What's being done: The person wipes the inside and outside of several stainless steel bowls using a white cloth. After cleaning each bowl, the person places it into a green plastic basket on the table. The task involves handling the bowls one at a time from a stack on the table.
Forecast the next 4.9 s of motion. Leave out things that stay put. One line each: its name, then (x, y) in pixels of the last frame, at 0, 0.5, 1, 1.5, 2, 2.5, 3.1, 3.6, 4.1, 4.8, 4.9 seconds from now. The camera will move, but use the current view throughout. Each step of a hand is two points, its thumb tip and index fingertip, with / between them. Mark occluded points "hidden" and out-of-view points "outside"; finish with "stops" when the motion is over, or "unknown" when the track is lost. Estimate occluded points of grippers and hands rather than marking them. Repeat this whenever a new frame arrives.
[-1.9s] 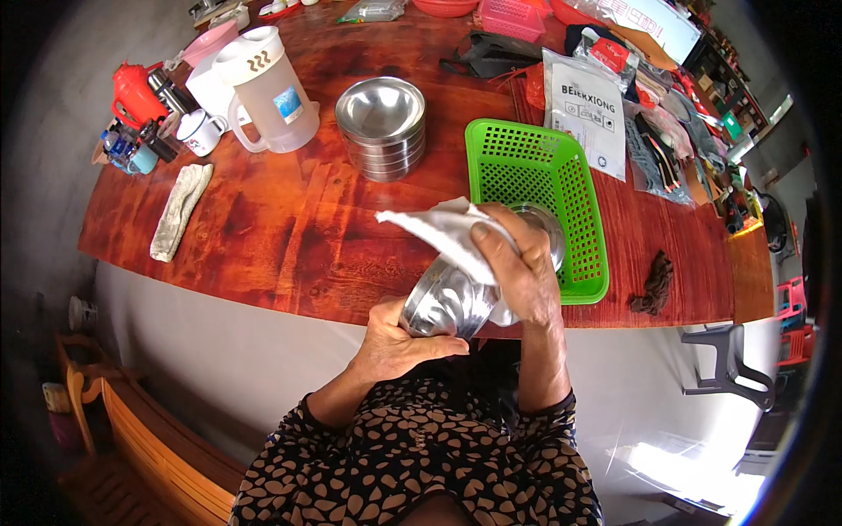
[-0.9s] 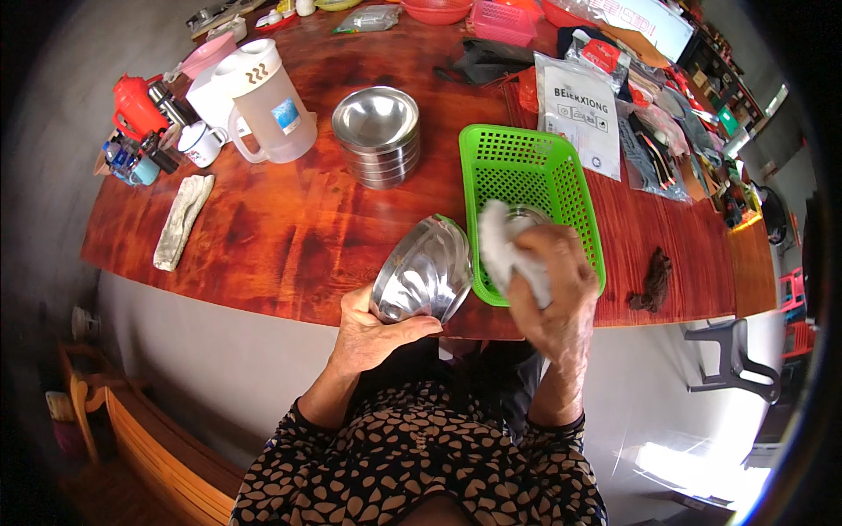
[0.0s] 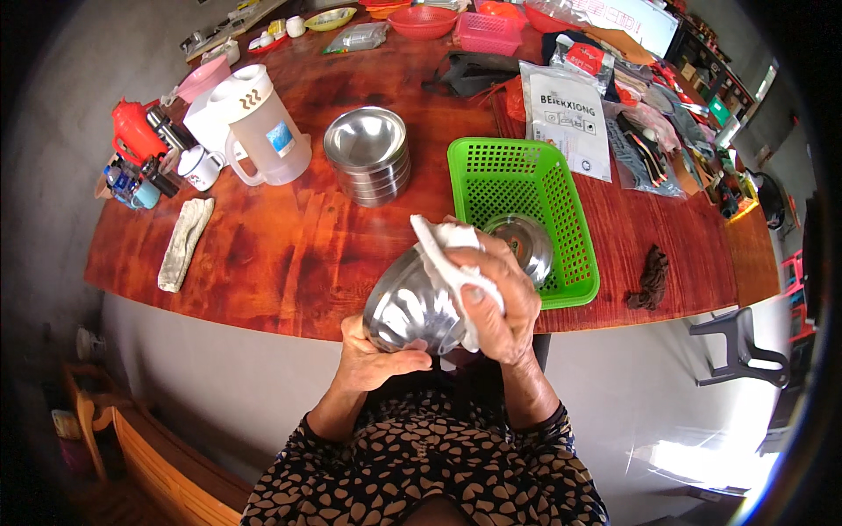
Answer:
white cloth: (454, 270) (489, 240) (390, 301) (444, 235) (425, 236) (408, 274) (473, 258) (404, 320) (414, 257) (401, 273) (389, 291)
fluted stainless steel bowl: (416, 302) (431, 280) (412, 255) (407, 272) (398, 273) (410, 258) (426, 263) (401, 284) (401, 286) (407, 285) (408, 285)
left hand: (430, 359)/(418, 328) (421, 330)/(379, 245) (366, 288)/(382, 259) (385, 286)/(380, 251) (400, 287)/(378, 267) (374, 267)/(378, 256) (394, 279)/(387, 240) (317, 284)/(381, 253) (329, 277)/(391, 245) (331, 283)/(398, 255) (322, 284)/(391, 263)
right hand: (462, 287)/(451, 253) (491, 242)/(481, 221) (401, 336)/(389, 321) (449, 265)/(445, 232) (428, 264)/(425, 229) (414, 309)/(407, 283) (465, 264)/(481, 229) (412, 346)/(421, 320) (419, 292)/(420, 261) (414, 313)/(396, 283) (404, 332)/(381, 303)

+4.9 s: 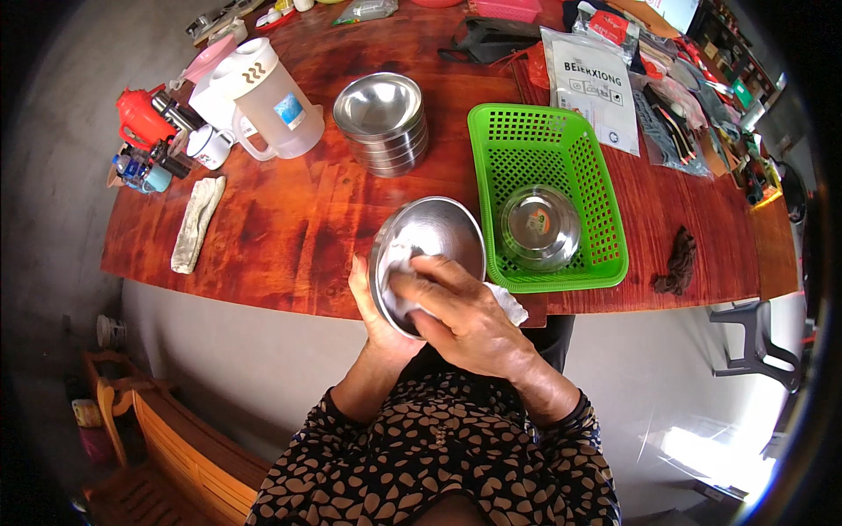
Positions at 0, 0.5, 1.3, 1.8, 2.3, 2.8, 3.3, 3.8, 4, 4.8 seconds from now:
white cloth: (405, 270) (427, 280) (437, 250) (419, 235) (400, 232) (476, 287) (455, 263) (445, 243) (407, 248) (470, 271)
fluted stainless steel bowl: (426, 263) (445, 261) (424, 279) (425, 301) (434, 328) (432, 298) (422, 303) (435, 294) (421, 305) (398, 251)
left hand: (333, 262)/(408, 239) (340, 246)/(437, 227) (344, 279)/(420, 239) (355, 284)/(428, 242) (347, 283)/(429, 241) (359, 291)/(424, 254) (353, 321)/(417, 234) (385, 340)/(421, 226) (408, 320)/(409, 235) (364, 271)/(361, 218)
right hand: (422, 315)/(396, 283) (441, 334)/(434, 310) (461, 289)/(453, 264) (436, 264)/(428, 246) (419, 295)/(398, 257) (475, 274)/(487, 234) (453, 256)/(463, 213) (462, 263)/(457, 225) (439, 268)/(426, 228) (468, 270)/(484, 228)

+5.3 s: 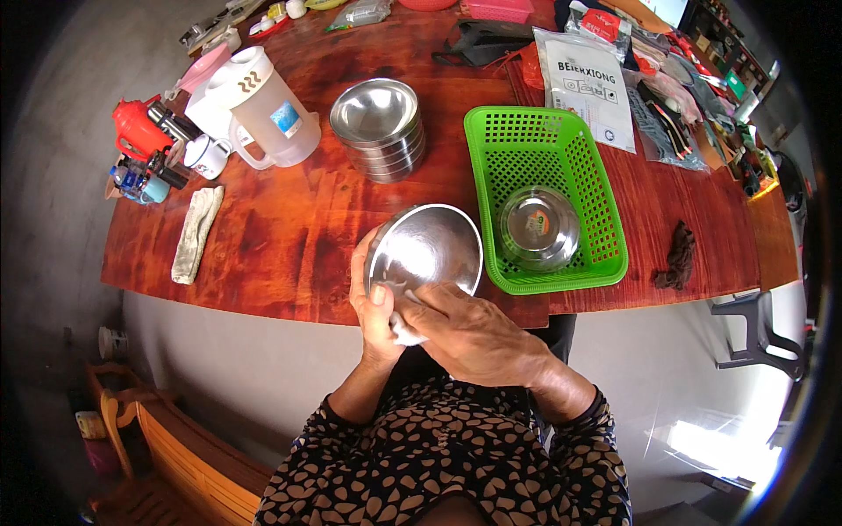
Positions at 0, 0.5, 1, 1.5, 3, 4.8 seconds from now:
white cloth: (405, 322) (403, 257) (420, 285) (418, 339) (483, 252) (391, 267)
fluted stainless steel bowl: (425, 260) (428, 263) (420, 269) (433, 265) (423, 277) (417, 206)
left hand: (375, 287)/(382, 239) (345, 280)/(395, 235) (336, 272)/(398, 235) (348, 288)/(404, 255) (373, 271)/(382, 248) (405, 269)/(443, 251)
right hand: (431, 340)/(413, 316) (424, 290)/(410, 238) (454, 311)/(428, 298) (418, 335)/(395, 302) (451, 252)/(449, 212) (398, 321)/(387, 267)

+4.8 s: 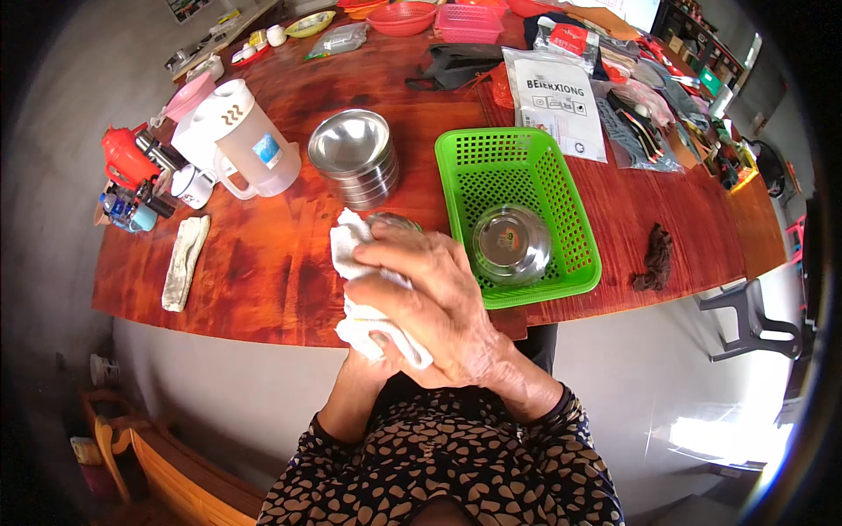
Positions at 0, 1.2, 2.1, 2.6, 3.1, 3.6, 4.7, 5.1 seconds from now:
white cloth: (366, 287) (431, 253) (426, 338) (599, 277) (579, 287) (574, 286) (571, 279) (567, 283)
fluted stainless steel bowl: (392, 230) (409, 262) (413, 264) (462, 153) (521, 165) (516, 170) (506, 171) (506, 171)
left hand: (383, 289)/(419, 271) (372, 264)/(369, 247) (339, 289)/(369, 239) (484, 181)/(433, 121) (530, 197)/(517, 132) (529, 203)/(518, 139) (373, 174)/(366, 162) (371, 156)/(369, 150)
right hand: (376, 335)/(361, 287) (439, 284)/(426, 257) (419, 340)/(411, 317) (598, 281)/(600, 252) (568, 293)/(577, 269) (559, 294)/(572, 268) (571, 283)/(578, 260) (563, 286)/(572, 263)

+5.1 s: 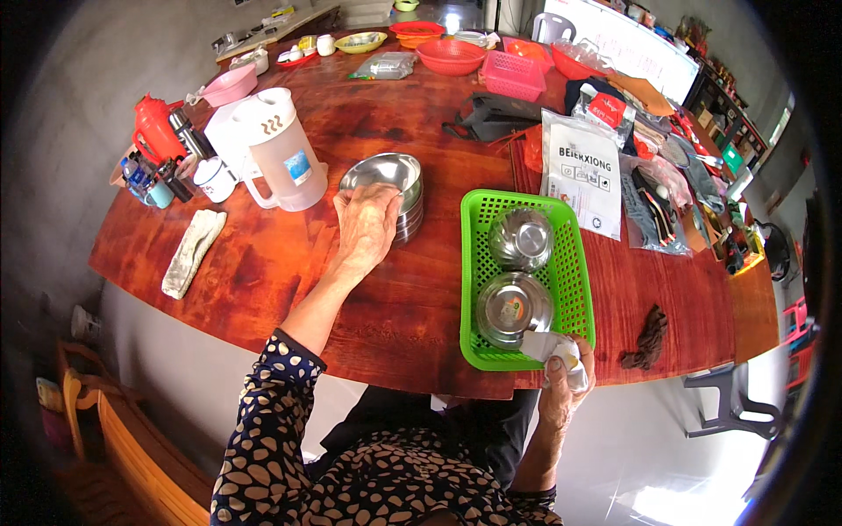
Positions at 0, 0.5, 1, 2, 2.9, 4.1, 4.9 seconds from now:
white cloth: (559, 356) (541, 334) (472, 306) (470, 327) (502, 333) (403, 325) (407, 327)
smooth stainless steel bowl: (383, 181) (408, 240) (432, 326) (424, 317) (445, 345) (447, 320) (444, 324)
left hand: (398, 201)/(398, 195) (374, 264)/(379, 265) (394, 313)/(400, 328) (366, 300)/(390, 317) (416, 337)/(406, 352) (364, 311)/(382, 345) (365, 310)/(376, 355)
right hand: (555, 360)/(567, 338) (550, 345)/(559, 306) (463, 300)/(469, 274) (469, 333)/(466, 287) (495, 344)/(486, 313) (396, 373)/(395, 333) (407, 378)/(404, 336)

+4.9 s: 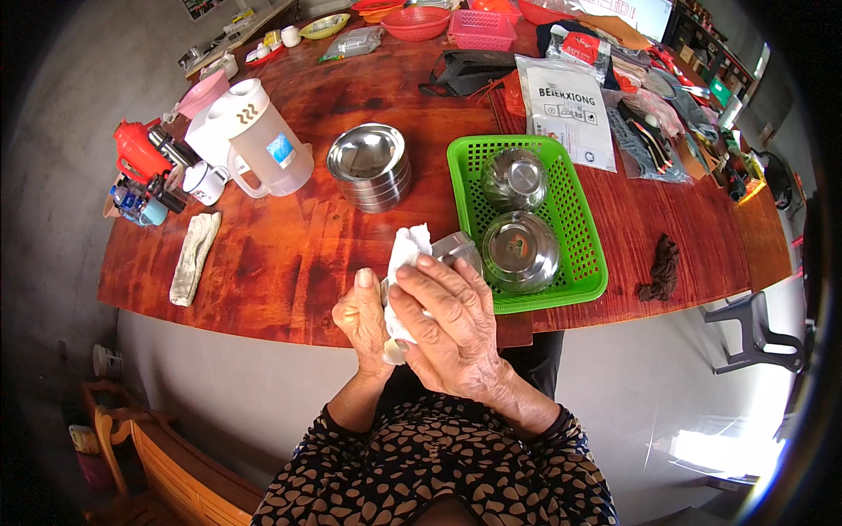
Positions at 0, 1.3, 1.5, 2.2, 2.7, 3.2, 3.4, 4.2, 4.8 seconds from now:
white cloth: (405, 276) (396, 284) (436, 249) (438, 260) (408, 278) (463, 257) (435, 282) (393, 287) (391, 303)
smooth stainless steel bowl: (445, 270) (416, 280) (420, 295) (413, 301) (396, 295) (412, 286) (403, 278) (410, 275) (432, 278)
left hand: (361, 267)/(380, 314) (428, 335)/(418, 310) (436, 347)/(428, 327) (432, 353)/(421, 336) (410, 337)/(400, 288) (376, 315)/(391, 268) (364, 297)/(392, 263) (389, 302)/(390, 270) (429, 341)/(421, 312)
right hand: (415, 331)/(403, 285) (411, 313)/(403, 270) (443, 244)/(436, 231) (450, 252)/(440, 238) (428, 306)/(418, 258) (472, 263)/(458, 232) (440, 312)/(439, 264) (416, 322)/(395, 294) (420, 333)/(399, 301)

